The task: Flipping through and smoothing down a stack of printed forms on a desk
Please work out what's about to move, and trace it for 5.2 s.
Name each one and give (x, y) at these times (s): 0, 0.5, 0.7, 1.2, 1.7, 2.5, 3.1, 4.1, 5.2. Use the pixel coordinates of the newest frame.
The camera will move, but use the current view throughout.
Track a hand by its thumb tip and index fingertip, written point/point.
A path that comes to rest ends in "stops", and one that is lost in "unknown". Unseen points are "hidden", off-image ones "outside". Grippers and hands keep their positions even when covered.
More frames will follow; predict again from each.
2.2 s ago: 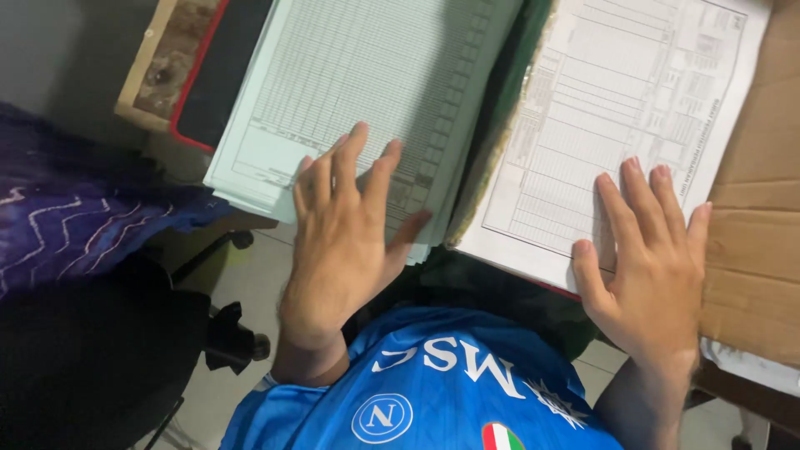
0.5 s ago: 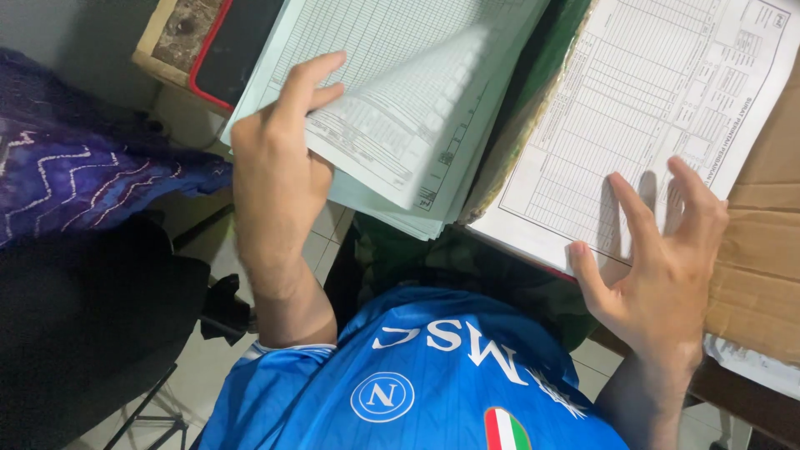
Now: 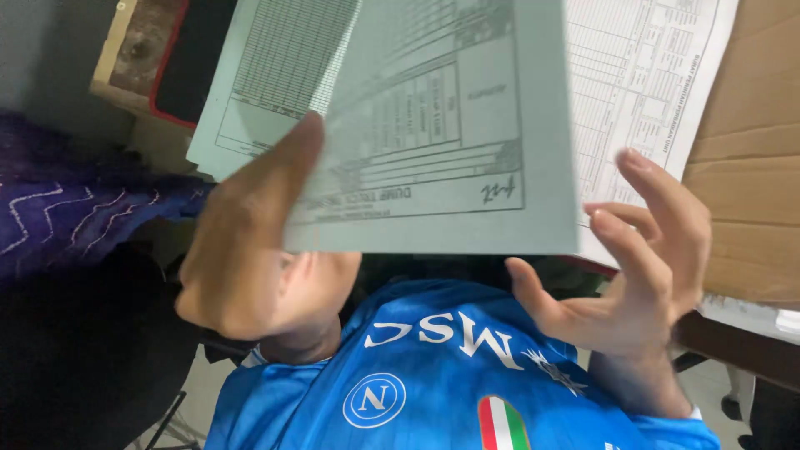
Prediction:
green time sheet: (444, 106) (569, 124) (588, 139) (591, 126) (591, 131) (588, 130) (587, 132) (585, 128) (610, 66)
left hand: (361, 157)/(303, 139) (547, 246)/(557, 238) (574, 261)/(580, 259) (555, 219)/(562, 219) (558, 256)/(572, 217) (548, 242)/(561, 218) (543, 244)/(559, 220) (563, 222)/(599, 163) (591, 201)/(608, 107)
right hand: (517, 256)/(612, 221) (688, 295)/(629, 243) (651, 348)/(650, 280) (617, 252)/(619, 261) (635, 250)/(622, 245) (617, 263)/(614, 247) (607, 260)/(603, 245) (562, 192)/(580, 119) (737, 319)/(727, 295)

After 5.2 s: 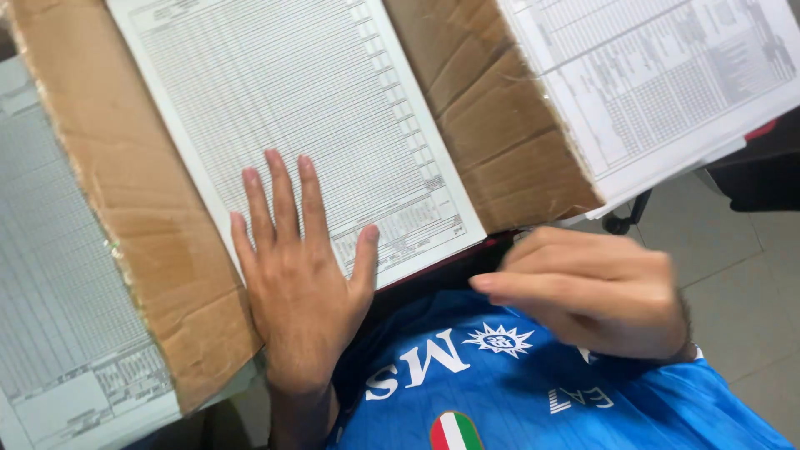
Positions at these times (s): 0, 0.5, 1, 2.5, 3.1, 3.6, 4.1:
white checklist form: (638, 44) (638, 44) (640, 11) (309, 178) (271, 186) (283, 172) (287, 168)
left hand: (374, 226)/(302, 157) (369, 231)/(303, 163) (370, 230)/(304, 160) (320, 316)/(316, 307) (308, 299)/(308, 281) (357, 296)/(319, 256) (360, 291)/(317, 249)
right hand: (510, 287)/(484, 276) (708, 155)/(679, 158) (572, 171)/(596, 94) (385, 289)/(369, 284) (367, 303)/(362, 275) (372, 290)/(363, 259) (374, 286)/(367, 254)

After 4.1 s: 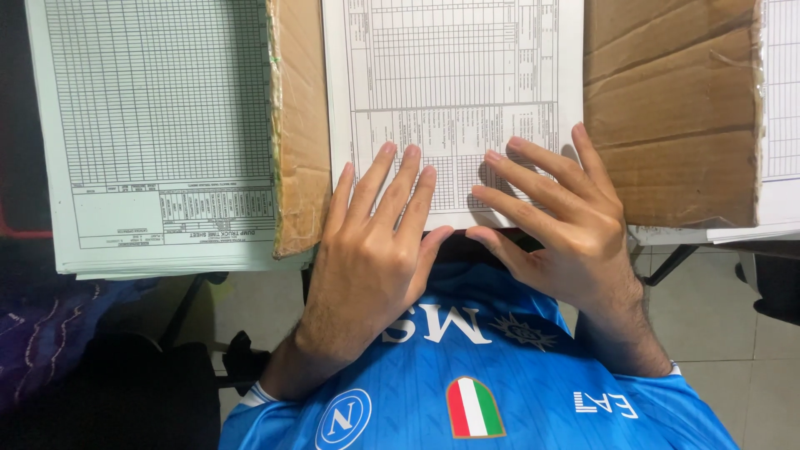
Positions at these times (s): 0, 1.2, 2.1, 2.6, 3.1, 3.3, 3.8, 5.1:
white checklist form: (454, 72) (454, 72) (440, 35) (431, 42) stops
green time sheet: (156, 103) (156, 103) (156, 103) (156, 103) (156, 118) (164, 119) (155, 105) (173, 217)
left hand: (450, 227)/(433, 168) (471, 169)/(447, 72) (468, 167)/(418, 80) (257, 271)/(191, 204) (287, 222)/(181, 152) (272, 220)/(199, 149) (278, 224)/(208, 138) (108, 327)/(40, 286)
right hand: (467, 227)/(480, 193) (471, 202)/(478, 135) (456, 180)/(450, 103) (440, 210)/(441, 114) (442, 217)/(463, 126) (449, 218)/(458, 126) (444, 218)/(452, 121) (352, 426)/(281, 305)

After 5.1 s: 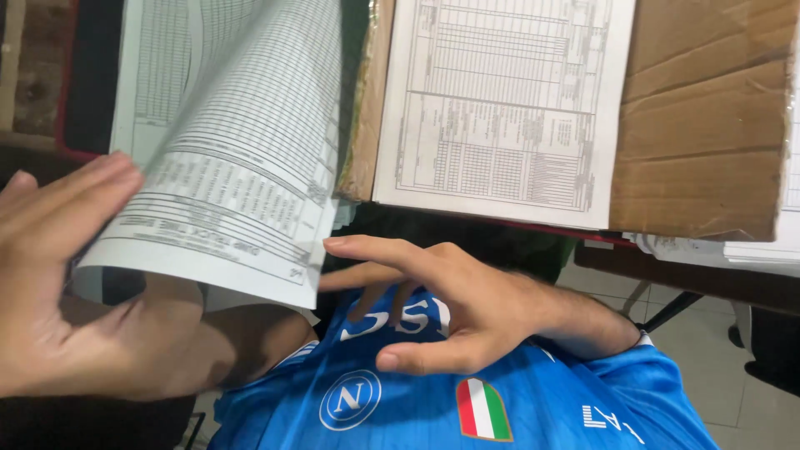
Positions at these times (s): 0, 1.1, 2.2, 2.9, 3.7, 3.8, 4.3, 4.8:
green time sheet: (244, 144) (342, 110) (517, 65) (513, 55) stops
left hand: (176, 225)/(128, 171) (267, 225)/(256, 233) (503, 219)/(504, 171) (499, 208)/(499, 158) (497, 208)/(502, 160) (499, 210)/(503, 158) (489, 193)/(490, 151) (500, 192)/(502, 139)
right hand: (385, 360)/(338, 234) (408, 319)/(400, 137) (531, 229)/(535, 196) (525, 212)/(527, 189) (526, 212)/(526, 188) (524, 210)/(525, 186) (515, 186)/(519, 161) (509, 187)/(513, 158)

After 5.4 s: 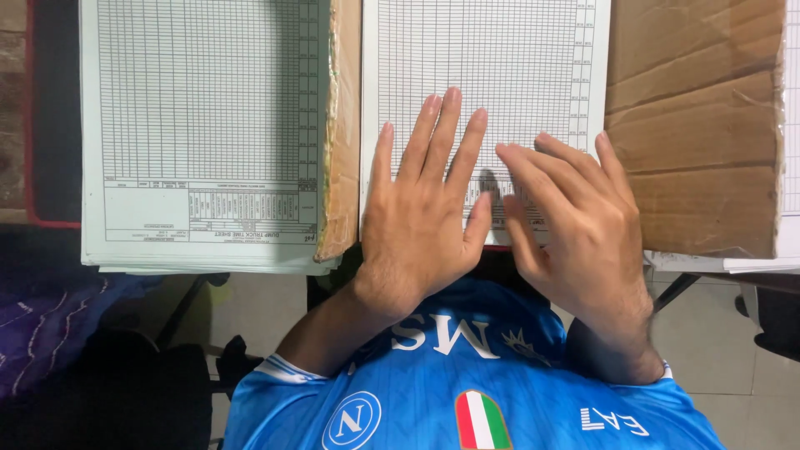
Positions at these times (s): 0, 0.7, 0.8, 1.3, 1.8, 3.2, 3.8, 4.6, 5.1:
green time sheet: (484, 81) (484, 75) (485, 72) (482, 63) (484, 65) (489, 58) stops
white repair order form: (791, 125) (791, 125) (791, 125) (791, 125) (791, 125) (791, 125) outside outside (533, 89)
left hand: (492, 195)/(485, 109) (484, 195)/(479, 104) (485, 195)/(477, 102) (484, 195)/(471, 102) (488, 196)/(479, 103) (487, 194)/(494, 107) (486, 193)/(509, 121) (504, 207)/(497, 148) (452, 254)/(461, 243)
right hand: (510, 203)/(501, 150) (487, 195)/(496, 119) (494, 207)/(501, 131) (495, 164)/(501, 88) (494, 197)/(508, 114) (646, 289)/(619, 281) (780, 194)/outside outside (489, 268)/(475, 224)

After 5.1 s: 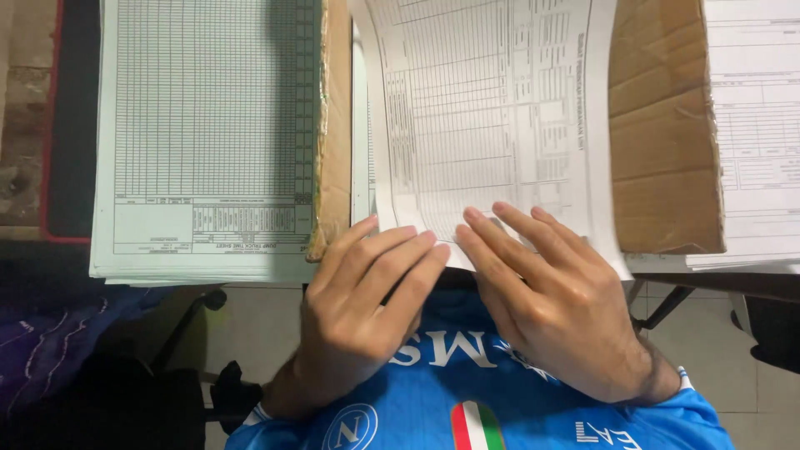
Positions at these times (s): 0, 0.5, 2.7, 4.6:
white repair order form: (494, 112) (465, 121) (466, 90) (430, 119)
left hand: (438, 258)/(446, 249) (435, 275)/(452, 243) (442, 257)/(447, 217) (303, 242)/(226, 180)
right hand: (474, 275)/(460, 234) (481, 279)/(466, 221) (706, 193)/(687, 202) unknown

